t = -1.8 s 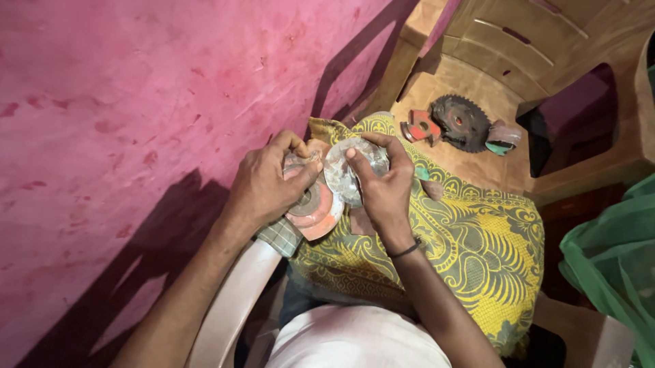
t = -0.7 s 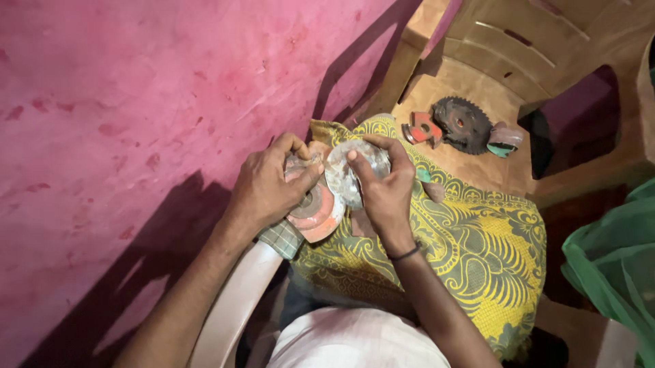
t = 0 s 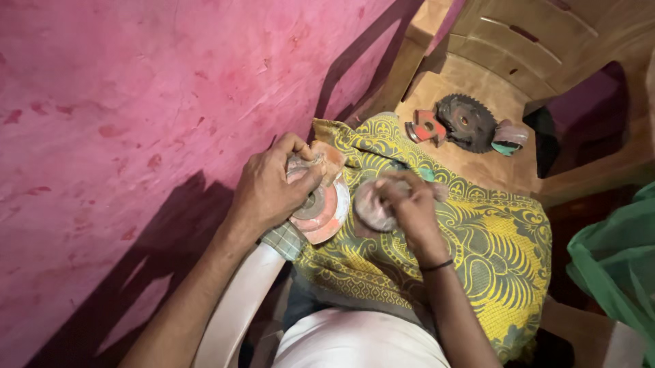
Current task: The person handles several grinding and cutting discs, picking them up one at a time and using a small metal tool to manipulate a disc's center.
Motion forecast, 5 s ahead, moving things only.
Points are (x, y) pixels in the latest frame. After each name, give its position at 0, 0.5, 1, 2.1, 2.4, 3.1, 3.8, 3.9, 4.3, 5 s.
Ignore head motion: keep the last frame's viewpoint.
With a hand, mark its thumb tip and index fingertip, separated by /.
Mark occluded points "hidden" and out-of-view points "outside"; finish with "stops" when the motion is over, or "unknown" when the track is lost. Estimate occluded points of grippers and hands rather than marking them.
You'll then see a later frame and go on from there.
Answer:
large orange cutter head: (309, 202) (311, 203) (315, 202) (316, 204) (317, 203) (316, 202) (322, 199) (319, 202) (302, 195) (311, 184)
silver grinding disc: (379, 203) (385, 224) stops
left hand: (319, 166)/(303, 156) (326, 166)/(310, 159) (329, 168)/(312, 159) (330, 168)/(315, 161) (330, 168)/(314, 161) (327, 164)/(312, 158) (306, 140)/(300, 167) (297, 135)/(295, 164) (284, 123)/(289, 161) (296, 114)/(305, 141)
right hand: (379, 182)/(380, 175) (367, 194)/(373, 186) (354, 209)/(339, 223) (356, 197)/(350, 164) (348, 207)/(345, 170) (347, 213)/(350, 171) (340, 227)/(347, 169) (331, 229)/(337, 171) (305, 236)/(318, 179) (309, 222)/(314, 176)

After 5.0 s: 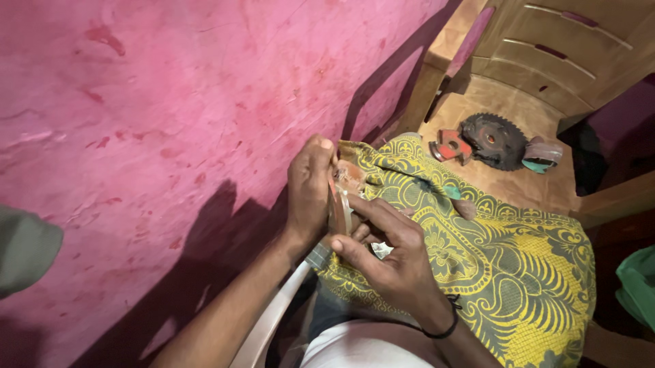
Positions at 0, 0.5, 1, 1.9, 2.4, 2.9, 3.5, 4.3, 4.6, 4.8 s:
large orange cutter head: (338, 206) (346, 215) (335, 213) (335, 225) (331, 233) (339, 235) (301, 207) (345, 225) (355, 214) (367, 195)
silver grinding disc: (383, 246) (383, 246) (400, 239) (366, 207) (344, 223) (362, 212) (375, 267) (383, 287) (396, 279) (398, 264)
left hand: (324, 141)/(332, 165) (340, 164)/(356, 184) (330, 163)/(333, 190) (339, 171)/(341, 190) (344, 177)/(340, 183) (352, 188)/(352, 188) (324, 148)/(314, 189) (361, 168)/(367, 186) (348, 152)/(364, 183) (364, 170)/(378, 170)
right hand: (335, 242)/(340, 198) (361, 235)/(355, 196) (391, 247)/(410, 210) (375, 185)/(387, 153) (358, 197)/(372, 166) (376, 185)/(388, 160) (365, 235)/(352, 228) (361, 246)/(361, 271) (377, 243)/(357, 252) (377, 225)/(363, 237)

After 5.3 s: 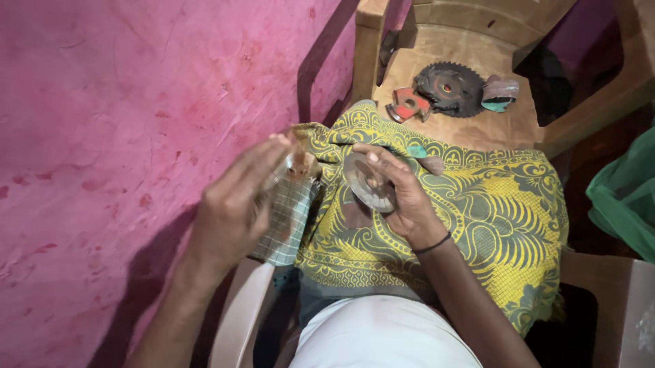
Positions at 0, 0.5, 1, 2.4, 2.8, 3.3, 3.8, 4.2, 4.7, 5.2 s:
large orange cutter head: (271, 189) (274, 177) (273, 190) (242, 197) (235, 197) (232, 203) (229, 200) stops
silver grinding disc: (370, 181) (370, 180) (369, 180) (363, 186) (334, 197) (298, 207) (291, 206) (297, 204) (292, 205) (277, 208)
left hand: (269, 181)/(288, 139) (295, 212)/(311, 178) (254, 195)/(283, 151) (228, 205)/(257, 189) (250, 207)/(244, 195) (249, 216)/(238, 200) (250, 212)/(237, 202) (249, 211)/(241, 203) stops
right hand: (372, 157)/(355, 148) (374, 161)/(358, 147) (375, 160)/(361, 148) (366, 165)/(352, 153) (327, 183)/(322, 162) (283, 196)/(284, 172) (274, 193)/(278, 174) (280, 190)/(282, 171) (274, 193)/(276, 170) (275, 263)/(270, 173)

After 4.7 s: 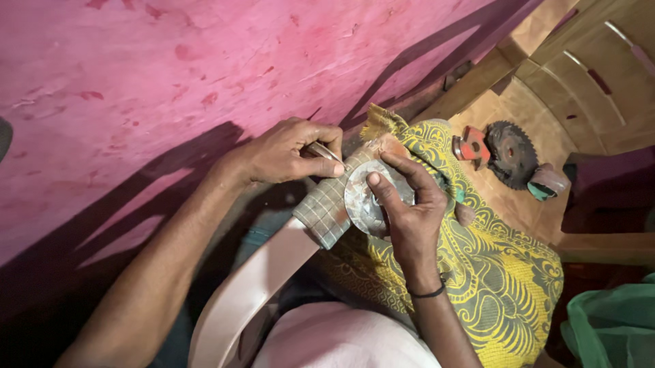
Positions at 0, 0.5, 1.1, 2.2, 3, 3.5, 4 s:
large orange cutter head: (320, 152) (323, 151) (325, 151) (411, 170) (376, 187) (388, 187) (392, 185)
silver grinding disc: (379, 198) (373, 196) (375, 196) (477, 207) (457, 204) (457, 201) (436, 217)
left hand: (341, 174)/(327, 168) (340, 172)/(329, 164) (341, 172)/(328, 166) (443, 164)/(438, 157) (406, 178)/(406, 154) (405, 229)/(408, 149) (389, 227)/(426, 162)
right hand: (372, 178)/(384, 156) (335, 241)/(390, 160) (347, 229)/(364, 172) (516, 237)/(477, 184) (491, 208)/(439, 190) (488, 203)/(450, 186) (432, 226)/(422, 218)

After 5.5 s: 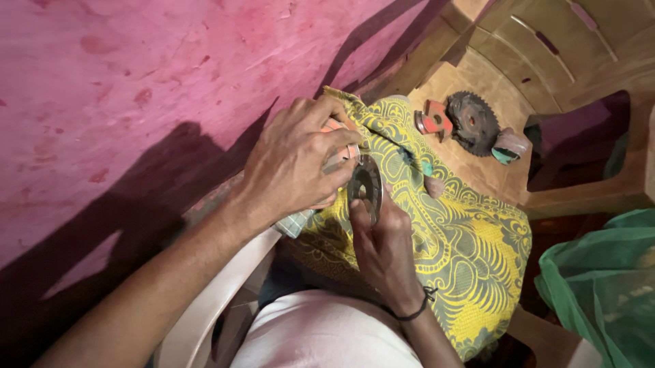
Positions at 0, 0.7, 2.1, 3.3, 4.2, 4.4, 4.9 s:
right hand: (357, 196)/(358, 191) (356, 198)/(360, 167) (355, 200)/(354, 183) (356, 202)/(352, 182) (355, 199)/(363, 158) (357, 204)/(372, 152) (357, 206)/(370, 154)

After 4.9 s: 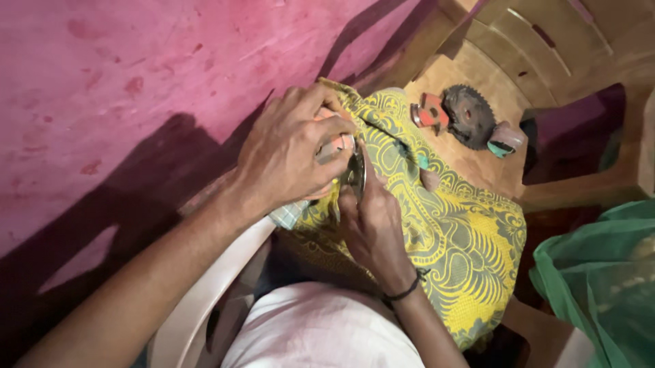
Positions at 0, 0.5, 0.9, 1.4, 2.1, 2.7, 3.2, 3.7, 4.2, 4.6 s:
silver grinding disc: (355, 173) (353, 172) (356, 180) (356, 177) (355, 171) (357, 186) (357, 186) (357, 179) stops

